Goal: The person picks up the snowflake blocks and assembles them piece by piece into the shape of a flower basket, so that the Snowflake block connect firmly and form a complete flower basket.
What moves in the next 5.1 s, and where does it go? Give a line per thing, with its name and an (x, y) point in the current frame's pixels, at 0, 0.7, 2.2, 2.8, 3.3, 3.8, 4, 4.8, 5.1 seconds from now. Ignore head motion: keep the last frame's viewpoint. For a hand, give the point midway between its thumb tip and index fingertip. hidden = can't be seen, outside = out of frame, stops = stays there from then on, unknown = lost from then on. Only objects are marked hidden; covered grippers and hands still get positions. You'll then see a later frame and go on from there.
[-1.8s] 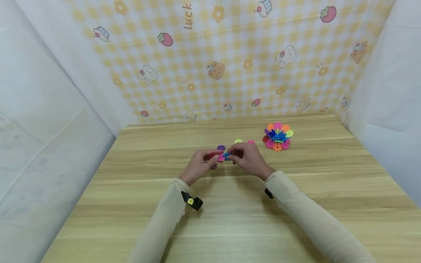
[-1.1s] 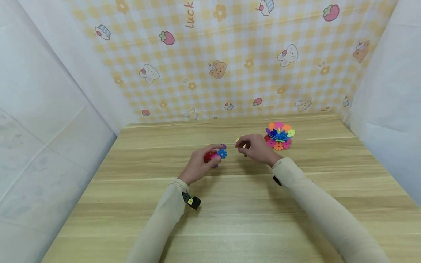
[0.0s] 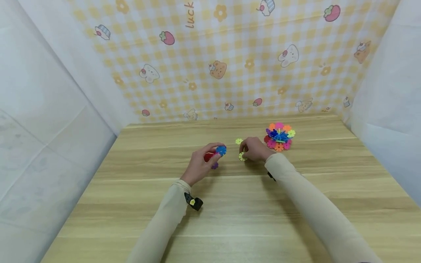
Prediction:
yellow snowflake block: (242, 156) (232, 156) (230, 159) (228, 160) (229, 160) (227, 158) (226, 158) (224, 156) (223, 155)
pink snowflake block: (253, 142) (253, 142) (253, 142) (251, 144) (249, 146) (243, 149) (240, 151) (232, 156) (230, 156)
left hand: (220, 151) (221, 152) (227, 159) (228, 162) (228, 162) (227, 160) (226, 159) stops
right hand: (240, 157) (229, 155) (229, 155) (248, 144) (249, 148) (241, 151) (239, 152) (229, 158) (226, 157)

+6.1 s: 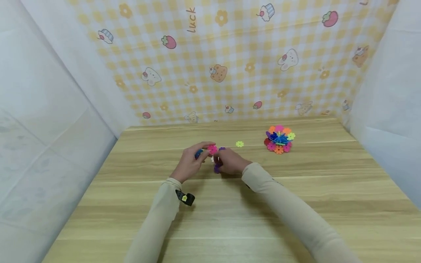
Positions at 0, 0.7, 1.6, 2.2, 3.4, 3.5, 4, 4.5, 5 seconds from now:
snowflake block chain (basket handle): (205, 152) (210, 152) (211, 155) (208, 153) (210, 156) (211, 157) (211, 156) (213, 156) (207, 152)
purple snowflake block: (217, 169) (226, 154) (222, 155) (216, 155) (218, 158) (218, 158) (218, 157) (220, 157) (213, 152)
white snowflake block: (214, 159) (214, 159) (214, 159) (214, 159) (226, 161) (226, 160) (226, 159) (226, 158) (221, 153)
left hand: (211, 147) (217, 150) (215, 154) (213, 153) (217, 159) (218, 160) (220, 159) (222, 159) (215, 155)
right hand: (214, 169) (226, 154) (221, 155) (214, 159) (224, 162) (224, 162) (223, 161) (224, 161) (225, 157)

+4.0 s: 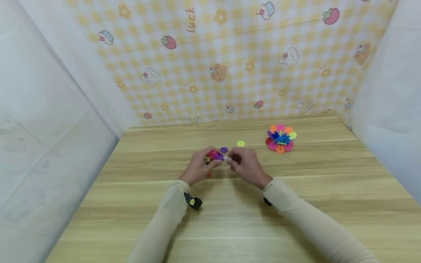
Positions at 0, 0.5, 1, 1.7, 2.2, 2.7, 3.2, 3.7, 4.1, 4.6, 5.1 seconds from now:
snowflake block chain (basket handle): (212, 156) (214, 156) (208, 152) (212, 150) (211, 147) (212, 147) (212, 149) (210, 148) (209, 149) (214, 149) (213, 150)
yellow snowflake block: (207, 159) (210, 160) (203, 156) (206, 153) (205, 151) (206, 151) hidden hidden hidden hidden hidden
pink snowflake block: (213, 155) (216, 155) (208, 150) (211, 149) (210, 147) (212, 146) (210, 148) (207, 147) (206, 148) (212, 149) (211, 149)
purple snowflake block: (219, 157) (221, 157) (214, 152) (218, 149) (218, 148) (218, 147) (218, 146) hidden hidden hidden hidden
white snowflake block: (227, 159) (227, 158) (221, 153) (226, 151) (225, 146) (226, 145) (227, 147) (223, 145) (222, 147) (228, 148) (226, 149)
purple snowflake block: (224, 150) (224, 150) (224, 150) (229, 150) (233, 150) (233, 152) (231, 153) (228, 151) (227, 152) (232, 154) (231, 154)
yellow snowflake block: (241, 144) (241, 144) (241, 144) (241, 144) (241, 144) (241, 144) (241, 144) (241, 144) (241, 144) (241, 149) (242, 154)
left hand: (220, 159) (223, 159) (216, 155) (220, 152) (221, 144) (223, 143) (224, 146) (220, 143) (220, 144) (226, 147) (228, 151)
right hand: (224, 161) (224, 161) (226, 157) (224, 152) (229, 151) (231, 151) (230, 151) (227, 147) (238, 143) (239, 150) (240, 155)

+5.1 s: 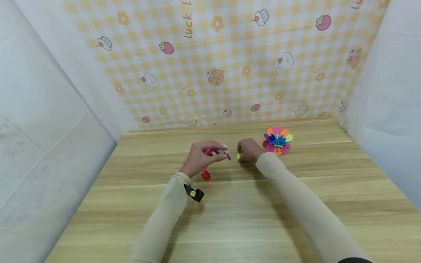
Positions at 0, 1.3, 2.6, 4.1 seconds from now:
snowflake block chain (basket handle): (210, 152) (202, 148) (210, 142) (219, 144)
yellow snowflake block: hidden hidden (205, 147) (213, 144)
pink snowflake block: (208, 151) (198, 148) (209, 141) (219, 144)
purple snowflake block: hidden (206, 147) (216, 141) (223, 144)
white snowflake block: (223, 151) (214, 146) (223, 141) (228, 146)
purple snowflake block: (228, 156) (219, 152) (227, 147) (230, 150)
yellow snowflake block: (239, 156) (226, 156) (231, 153) (231, 155)
left hand: (225, 153) (214, 150) (199, 154) (207, 144)
right hand: (237, 157) (223, 159) (229, 152) (238, 144)

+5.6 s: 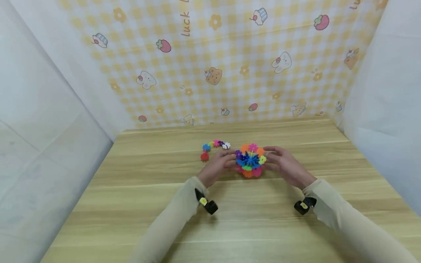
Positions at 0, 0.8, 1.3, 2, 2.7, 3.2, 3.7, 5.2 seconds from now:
snowflake block chain (basket handle): (216, 144) (216, 144) (219, 139) (229, 144) (233, 148) (234, 150) (232, 147) (229, 147)
multicolored snowflake basket body: (251, 161) (231, 172) stops
yellow snowflake block: (210, 144) (210, 144) (215, 140) (222, 146) (226, 150) (226, 151) (225, 150) (222, 150)
pink snowflake block: (216, 143) (216, 143) (219, 138) (229, 143) (233, 148) (234, 149) (232, 147) (229, 146)
purple snowflake block: (221, 143) (221, 143) (224, 139) (237, 146) (241, 151) (240, 152) (239, 150) (236, 149)
white snowflake block: (226, 145) (226, 145) (230, 142) (244, 147) (248, 154) (248, 155) (247, 153) (244, 151)
purple snowflake block: hidden (228, 150) (231, 147) (246, 154) (249, 160) (248, 162) (248, 159) (244, 157)
yellow snowflake block: hidden (228, 155) (232, 152) (247, 160) (250, 166) (249, 167) (249, 165) (243, 162)
left hand: (235, 153) (195, 158) (205, 156) (206, 159) (210, 161) (210, 163) stops
right hand: (263, 151) (242, 154) (233, 153) (248, 160) (251, 168) (250, 169) (250, 166) (246, 161)

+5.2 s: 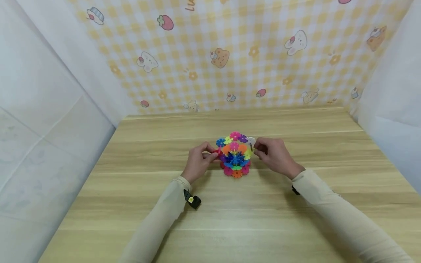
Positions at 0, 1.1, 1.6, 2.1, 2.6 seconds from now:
snowflake block chain (basket handle): (236, 137) (239, 138) (236, 140) (237, 128) (235, 115)
multicolored snowflake basket body: (236, 160) (236, 160) (238, 163) (238, 151) (235, 137)
yellow snowflake block: (228, 140) (231, 141) (228, 143) (229, 131) (228, 117)
pink snowflake block: (236, 136) (239, 137) (236, 139) (237, 127) (235, 114)
purple snowflake block: (243, 139) (247, 141) (245, 142) (245, 130) (242, 117)
white snowflake block: (251, 141) (255, 142) (253, 143) (252, 131) (248, 118)
purple snowflake block: (251, 148) (255, 148) (253, 149) (253, 138) (249, 124)
yellow snowflake block: (251, 153) hidden (256, 152) (255, 141) (250, 129)
left hand: (215, 155) (219, 157) (216, 163) (222, 151) (216, 138)
right hand: (253, 152) (255, 155) (251, 160) (249, 152) (248, 137)

